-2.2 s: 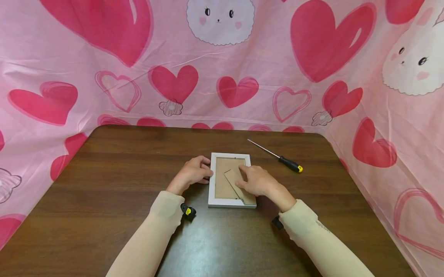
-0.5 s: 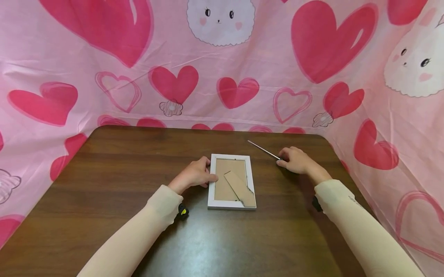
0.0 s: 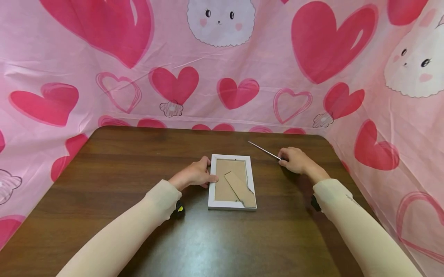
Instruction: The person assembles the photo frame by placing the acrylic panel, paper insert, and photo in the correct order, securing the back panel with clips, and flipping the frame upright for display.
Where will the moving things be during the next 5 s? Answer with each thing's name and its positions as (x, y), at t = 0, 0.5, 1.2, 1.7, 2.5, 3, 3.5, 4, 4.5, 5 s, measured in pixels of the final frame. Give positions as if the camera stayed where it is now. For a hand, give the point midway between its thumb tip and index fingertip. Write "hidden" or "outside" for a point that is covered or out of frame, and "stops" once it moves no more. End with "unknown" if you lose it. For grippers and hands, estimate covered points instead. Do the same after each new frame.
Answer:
right hand: (280, 162) (278, 157) (276, 165) (275, 166) (273, 170) (272, 169) stops

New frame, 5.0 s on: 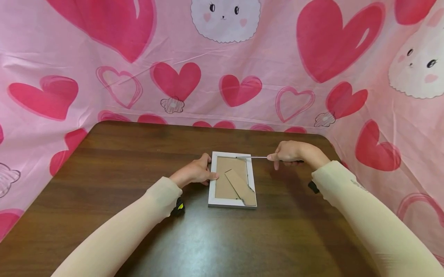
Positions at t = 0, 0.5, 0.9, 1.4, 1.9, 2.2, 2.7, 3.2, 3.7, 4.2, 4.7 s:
right hand: (273, 165) (277, 161) (276, 162) (271, 162) (274, 167) (274, 169) (275, 171) (276, 167) (276, 160) (275, 158) (273, 156)

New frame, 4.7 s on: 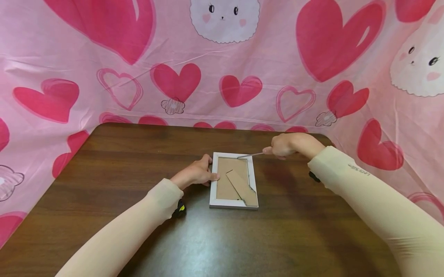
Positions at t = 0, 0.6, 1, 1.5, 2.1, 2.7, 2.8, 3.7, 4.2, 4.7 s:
screwdriver with black and yellow handle: (269, 152) (269, 152) (269, 152) (268, 152) (272, 156) (270, 163) (269, 163) (267, 172) (266, 176) (266, 178)
right hand: (274, 156) (275, 156) (274, 157) (273, 156) (272, 161) (272, 169) (273, 171) (272, 180) (272, 186) (272, 184)

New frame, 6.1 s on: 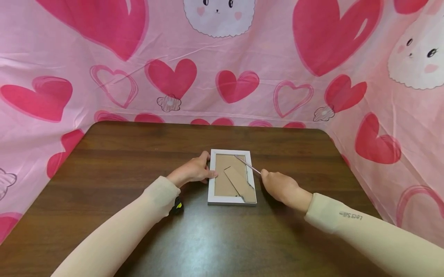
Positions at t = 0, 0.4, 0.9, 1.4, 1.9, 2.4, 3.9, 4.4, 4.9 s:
screwdriver with black and yellow handle: (264, 175) (263, 175) (264, 176) (263, 177) (270, 167) (258, 180) (222, 176) (223, 177) (233, 175)
right hand: (270, 182) (271, 187) (270, 188) (270, 187) (271, 174) (263, 185) (233, 175) (234, 174) (244, 175)

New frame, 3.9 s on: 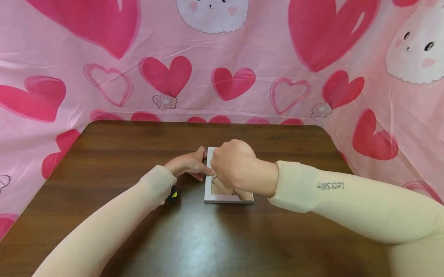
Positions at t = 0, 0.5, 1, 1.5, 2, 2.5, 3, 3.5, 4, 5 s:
screwdriver with black and yellow handle: (218, 175) (219, 175) (229, 173) (228, 172) (244, 173) (247, 175) (249, 179) (249, 180) (250, 182) (266, 178)
right hand: (228, 174) (229, 172) (240, 173) (240, 172) (251, 177) (253, 178) (254, 185) (252, 187) (252, 188) (267, 183)

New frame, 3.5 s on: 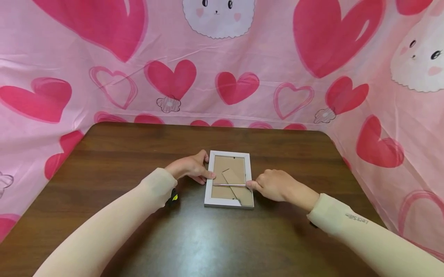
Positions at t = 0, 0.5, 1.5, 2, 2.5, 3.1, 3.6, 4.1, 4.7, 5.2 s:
screwdriver with black and yellow handle: (251, 185) (252, 187) (269, 183) (277, 186) (278, 186) (277, 187) stops
right hand: (255, 192) (255, 193) (270, 189) (284, 190) (284, 192) (283, 193) (281, 194) stops

